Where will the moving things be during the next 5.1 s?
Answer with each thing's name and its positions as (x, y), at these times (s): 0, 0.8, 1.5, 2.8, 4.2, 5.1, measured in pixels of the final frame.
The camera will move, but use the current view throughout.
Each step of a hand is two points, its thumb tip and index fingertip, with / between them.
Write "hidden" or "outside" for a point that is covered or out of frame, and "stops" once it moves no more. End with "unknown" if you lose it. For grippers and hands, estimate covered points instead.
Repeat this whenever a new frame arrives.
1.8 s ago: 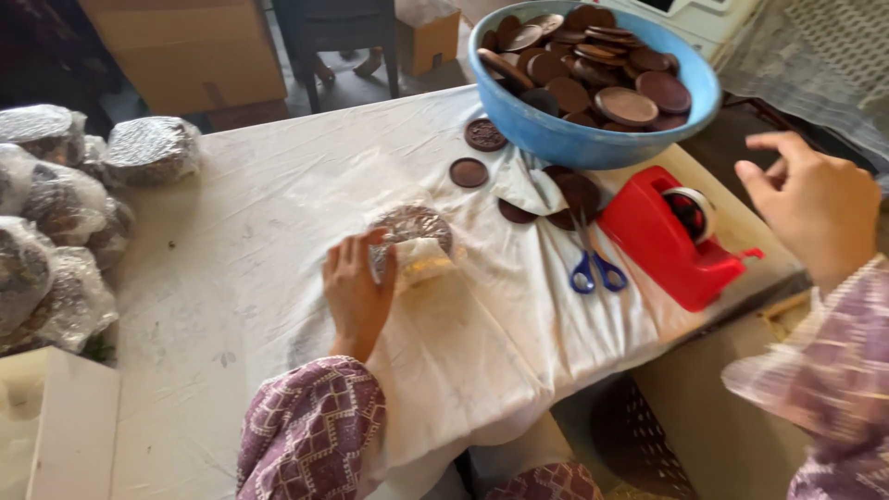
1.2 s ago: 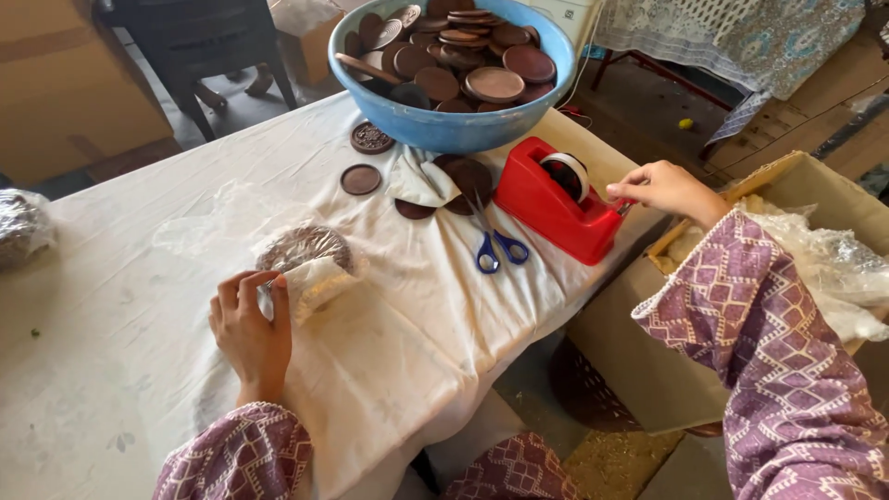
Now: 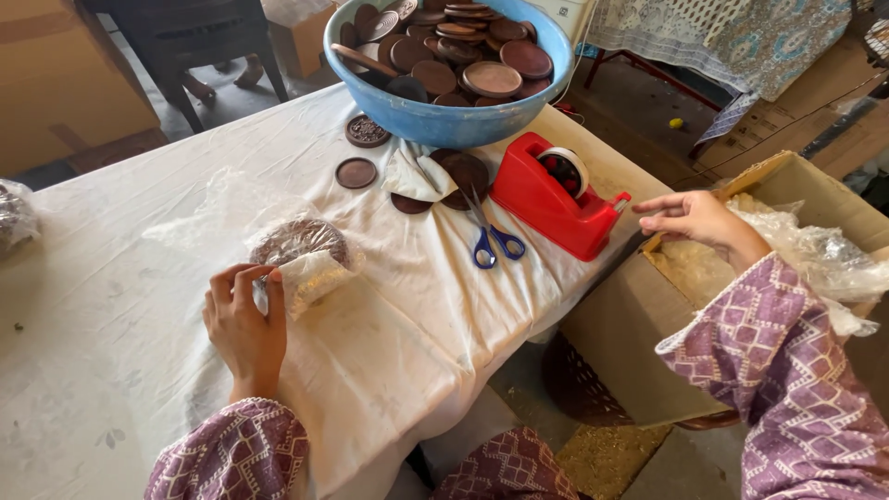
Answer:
bubble-wrapped wooden coaster set: (301, 258) (300, 260) (291, 267) (274, 279) (304, 265) (298, 256)
strip of clear tape: (631, 210) (574, 203) (280, 250) hidden hidden hidden
left hand: (275, 272)/(268, 272) (261, 271)/(256, 270) (236, 270)/(210, 268) (281, 273)/(209, 268) (242, 276)/(243, 279) (323, 291)/(318, 268)
right hand: (647, 222)/(639, 209) (587, 195)/(585, 186) (286, 249)/(286, 246) (290, 269)/(271, 244) (310, 213)/(321, 200) (406, 199)/(412, 190)

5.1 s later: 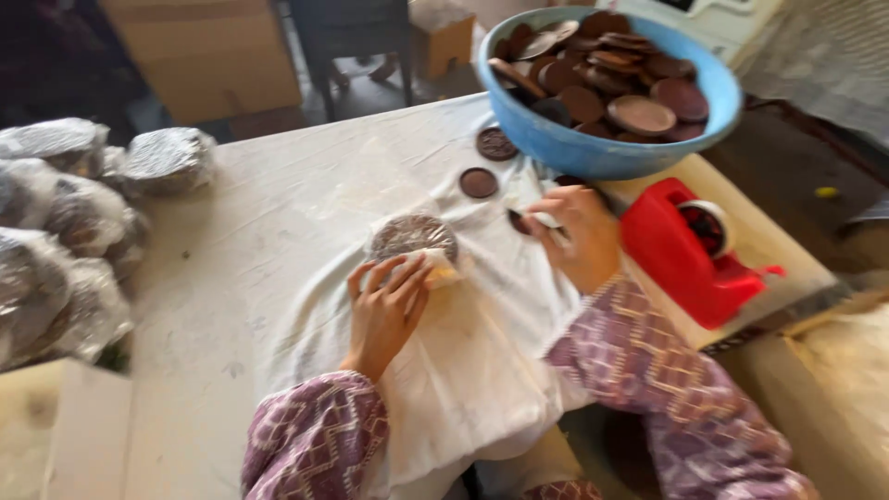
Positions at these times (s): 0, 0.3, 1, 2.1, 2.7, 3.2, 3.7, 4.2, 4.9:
bubble-wrapped wooden coaster set: (414, 247) (419, 239) (416, 241) (415, 240) (406, 244) (394, 243) (401, 241) (403, 239) (408, 240)
strip of clear tape: hidden hidden hidden (747, 276) (587, 262) (424, 242) (426, 242) (423, 244) hidden
left hand: (427, 284)/(428, 262) (433, 279)/(436, 259) (433, 283)/(438, 270) (434, 281)/(434, 272) (426, 277)/(427, 262) (407, 271)/(408, 252) (405, 268)/(404, 245) (412, 271)/(391, 231) (413, 276)/(411, 252)
right hand: (531, 219)/(538, 211) (760, 243)/(772, 241) (733, 254)/(732, 269) (755, 289)/(749, 291) (607, 262)/(600, 259) (437, 237)/(431, 237) (441, 238)/(435, 239) (435, 244)/(432, 241) (458, 233)/(460, 227)

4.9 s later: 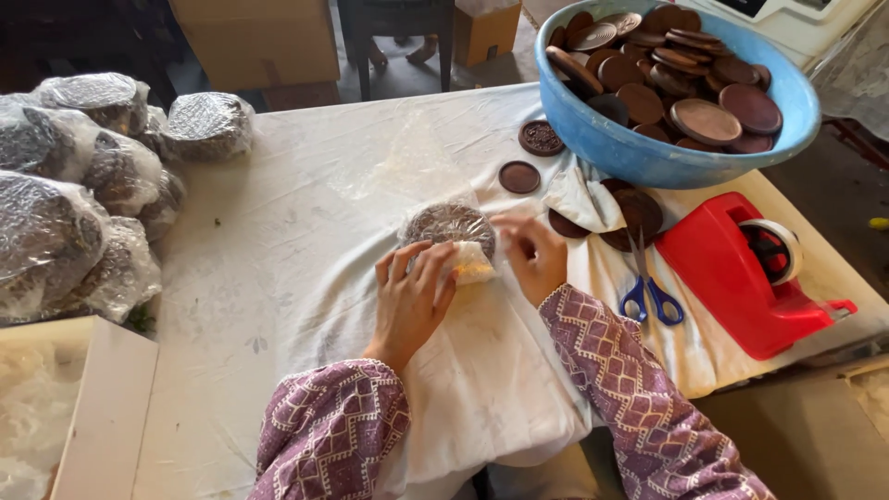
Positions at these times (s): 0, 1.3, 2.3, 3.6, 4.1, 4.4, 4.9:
left hand: (452, 274)/(452, 249) (418, 253)/(400, 268) (424, 281)/(450, 239) (468, 268)/(435, 218) (426, 263)/(398, 228) (420, 241)/(383, 211) (513, 360)/(502, 287)
right hand: (501, 232)/(504, 226) (507, 220)/(498, 213) (544, 219)/(541, 219) (488, 235)/(484, 210) (493, 231)/(494, 209) (494, 232)/(486, 209) (535, 306)/(523, 290)

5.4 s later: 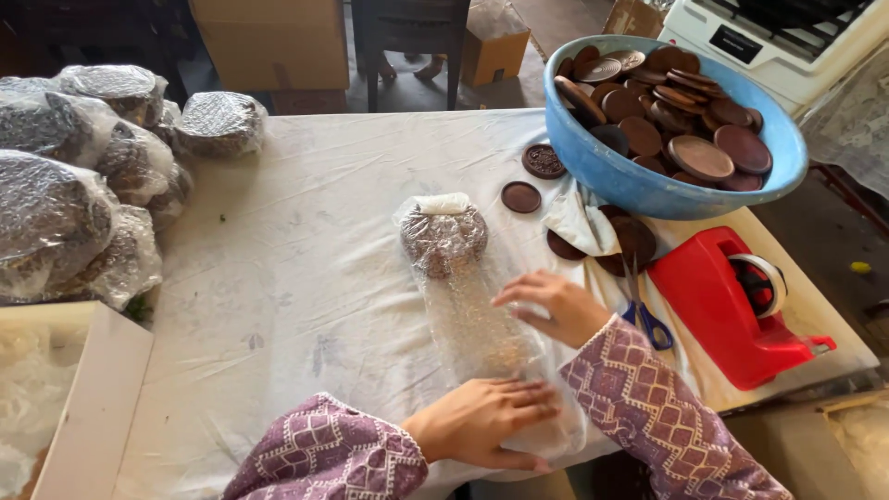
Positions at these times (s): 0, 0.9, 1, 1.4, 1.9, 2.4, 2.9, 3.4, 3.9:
left hand: (539, 463)/(550, 393) (485, 327)/(479, 324) (489, 333)/(485, 326) (496, 360)/(506, 339) (496, 367)/(488, 297) (508, 379)/(485, 300) (477, 322)/(477, 310) (496, 339)/(479, 321) (471, 312)/(469, 305)
right hand: (513, 315)/(502, 305) (512, 367)/(510, 305) (512, 367)/(508, 322) (542, 359)/(530, 336) (528, 326)/(526, 318) (518, 282)/(510, 272) (517, 324)/(510, 305) (519, 299)/(514, 289) (507, 309)/(511, 287)

